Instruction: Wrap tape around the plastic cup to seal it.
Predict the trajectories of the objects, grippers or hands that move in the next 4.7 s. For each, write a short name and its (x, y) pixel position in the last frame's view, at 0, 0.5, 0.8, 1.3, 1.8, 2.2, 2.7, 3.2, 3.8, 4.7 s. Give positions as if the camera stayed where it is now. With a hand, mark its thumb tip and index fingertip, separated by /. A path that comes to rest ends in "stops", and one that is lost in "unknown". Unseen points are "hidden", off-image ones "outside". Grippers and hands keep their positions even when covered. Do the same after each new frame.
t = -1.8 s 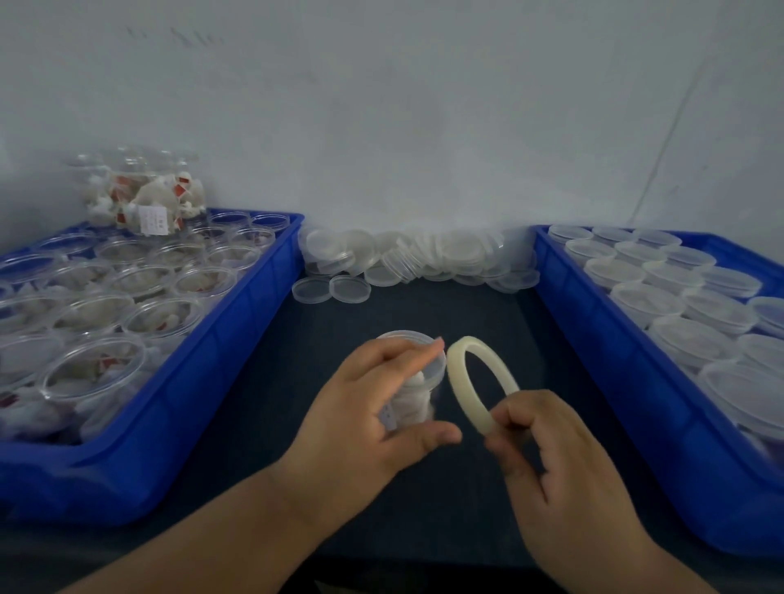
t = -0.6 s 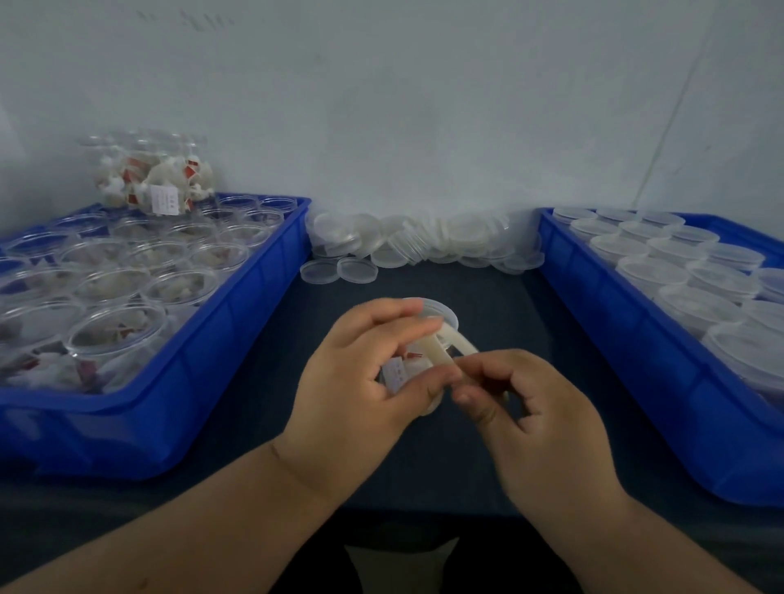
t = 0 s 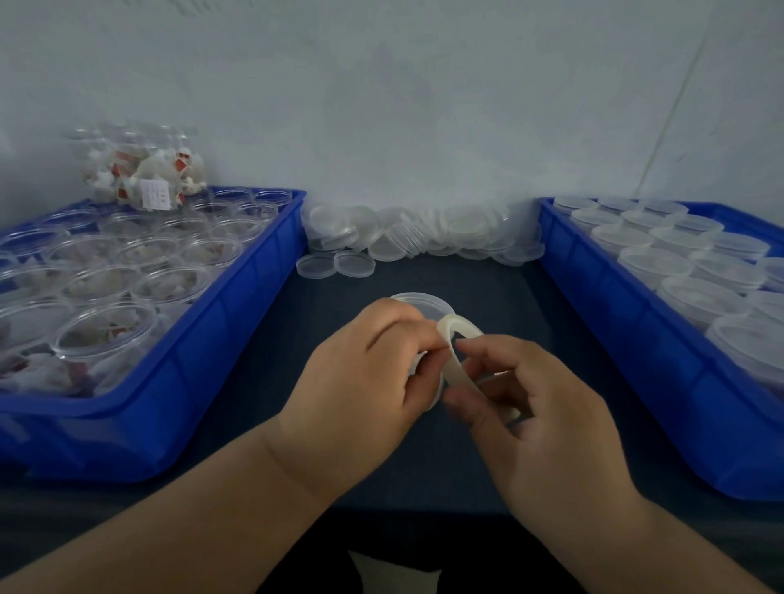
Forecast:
lidded clear plastic cup of tea bags: (423, 358) (423, 358) (423, 358) (404, 333) (407, 342) (409, 347) (402, 348) (397, 371) (414, 374) (399, 363)
roll of clear tape: (475, 365) (469, 346) (487, 339) (509, 282) (493, 262) (503, 258) (494, 286) (525, 296) (509, 297) (504, 317)
left hand: (439, 348)/(431, 344) (429, 362)/(429, 370) (425, 357)/(411, 370) (438, 347)/(382, 252) (432, 327)/(386, 261) (460, 334)/(393, 256) (480, 352)/(390, 260) (402, 272)/(375, 266) (458, 334)/(400, 261) (472, 348)/(386, 267)
right hand: (446, 397)/(445, 343) (446, 368)/(429, 348) (441, 369)/(435, 368) (469, 305)/(465, 312) (454, 297)/(446, 304) (456, 298)/(453, 308) (445, 312)/(444, 324) (514, 290)/(495, 240) (473, 299)/(464, 315) (455, 307)/(448, 329)

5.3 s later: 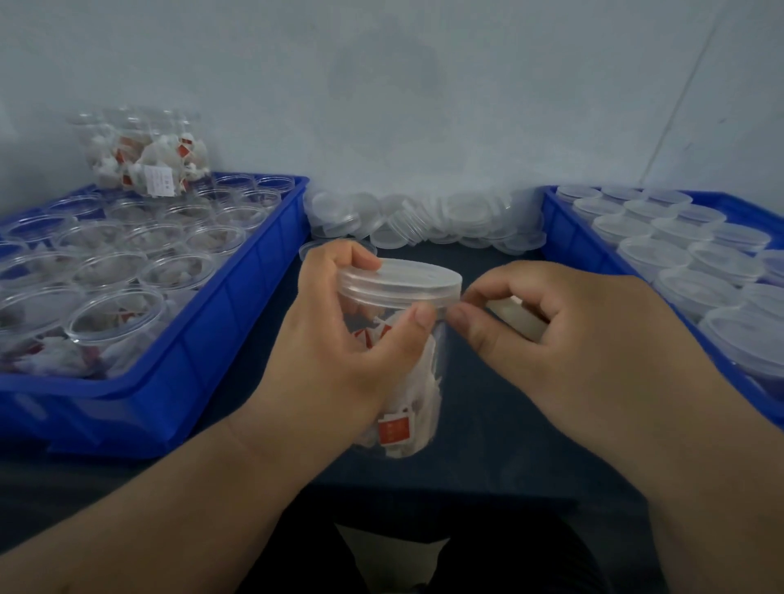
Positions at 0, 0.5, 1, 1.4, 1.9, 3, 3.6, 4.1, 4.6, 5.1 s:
lidded clear plastic cup of tea bags: (399, 361) (405, 383) (414, 388) (418, 376) (403, 386) (409, 397) (430, 413) (431, 387) (405, 404) (428, 401)
roll of clear tape: (514, 316) (531, 308) (534, 315) (523, 319) (552, 310) (529, 335) (556, 314) (548, 314) (524, 336) (548, 318)
left hand: (430, 306)/(384, 259) (410, 303)/(398, 278) (441, 325)/(417, 261) (445, 326)/(404, 253) (418, 301)/(390, 259) (450, 328)/(396, 267) (439, 331)/(412, 278) (422, 312)/(428, 276) (416, 319)/(400, 281) (430, 327)/(441, 302)
right hand: (458, 304)/(456, 292) (495, 298)/(492, 251) (497, 295)/(486, 253) (483, 310)/(489, 247) (514, 301)/(517, 230) (486, 325)/(480, 245) (511, 305)/(516, 234) (496, 301)/(504, 235) (533, 310)/(511, 243) (505, 312)/(501, 239)

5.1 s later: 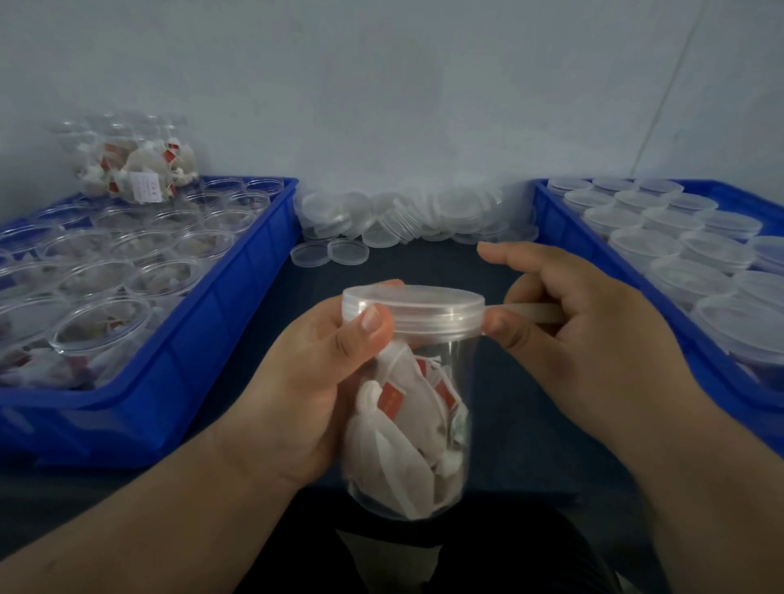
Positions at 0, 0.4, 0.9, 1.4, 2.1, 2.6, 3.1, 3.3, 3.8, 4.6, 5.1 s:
lidded clear plastic cup of tea bags: (409, 402) (410, 377) (389, 405) (404, 395) (387, 392) (404, 399) (403, 386) (392, 402) (405, 422) (402, 400) (397, 402)
roll of clear tape: (529, 314) (514, 312) (503, 337) (518, 317) (539, 311) (526, 303) (508, 319) (510, 340) (527, 321) (500, 329) (497, 336)
left hand: (405, 327)/(424, 301) (410, 343)/(398, 259) (396, 334)/(416, 322) (396, 330)/(391, 280) (389, 324)/(377, 289) (394, 332)/(393, 286) (427, 358)/(375, 253) (417, 351)/(371, 253) (415, 340)/(389, 279) (448, 365)/(369, 250) (452, 348)/(401, 304)
right hand: (485, 309)/(480, 234) (464, 300)/(477, 247) (513, 316)/(495, 243) (472, 307)/(468, 235) (520, 301)/(517, 215) (479, 298)/(481, 207) (455, 317)/(462, 244) (463, 331)/(453, 233) (486, 320)/(475, 231) (453, 327)/(454, 257) (457, 336)/(451, 334)

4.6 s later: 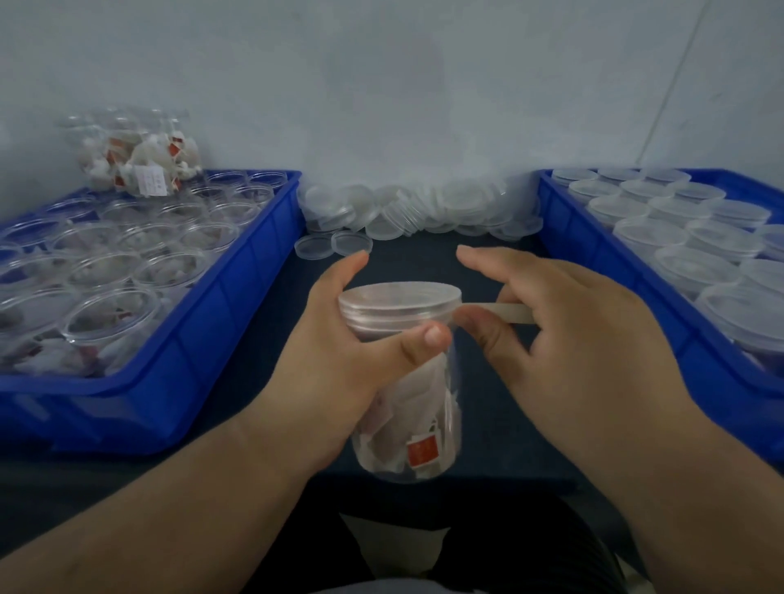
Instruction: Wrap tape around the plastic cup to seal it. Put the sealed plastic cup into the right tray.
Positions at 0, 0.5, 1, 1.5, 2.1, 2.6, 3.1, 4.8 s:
lidded clear plastic cup of tea bags: (405, 385) (401, 386) (390, 388) (390, 369) (376, 335) (394, 349) (380, 378) hidden
roll of clear tape: (502, 314) (500, 322) (482, 347) (493, 331) (482, 362) (488, 377) stops
left hand: (451, 347)/(372, 239) (455, 333)/(404, 290) (438, 348)/(389, 281) (444, 352)/(395, 291) (357, 237)/(369, 258) (372, 232)/(373, 234) (350, 261)/(383, 247) unknown
right hand: (456, 312)/(456, 244) (460, 322)/(454, 321) (466, 328)/(439, 342) (454, 324)/(446, 329) (456, 361)/(451, 312) (350, 250)/(363, 187) (425, 295)/(391, 277) unknown

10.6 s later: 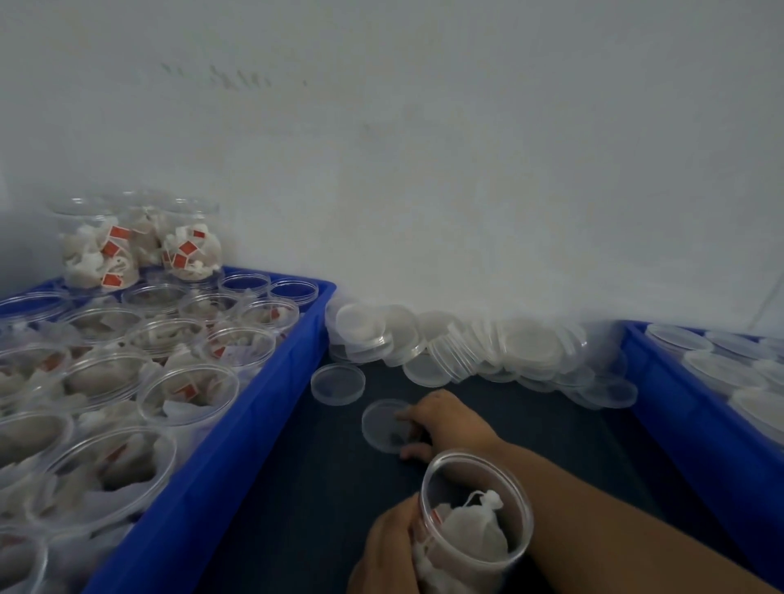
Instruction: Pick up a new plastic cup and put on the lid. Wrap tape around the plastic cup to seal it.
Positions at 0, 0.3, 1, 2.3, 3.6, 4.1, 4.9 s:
round translucent plastic lid: hidden hidden (586, 589) outside outside outside outside

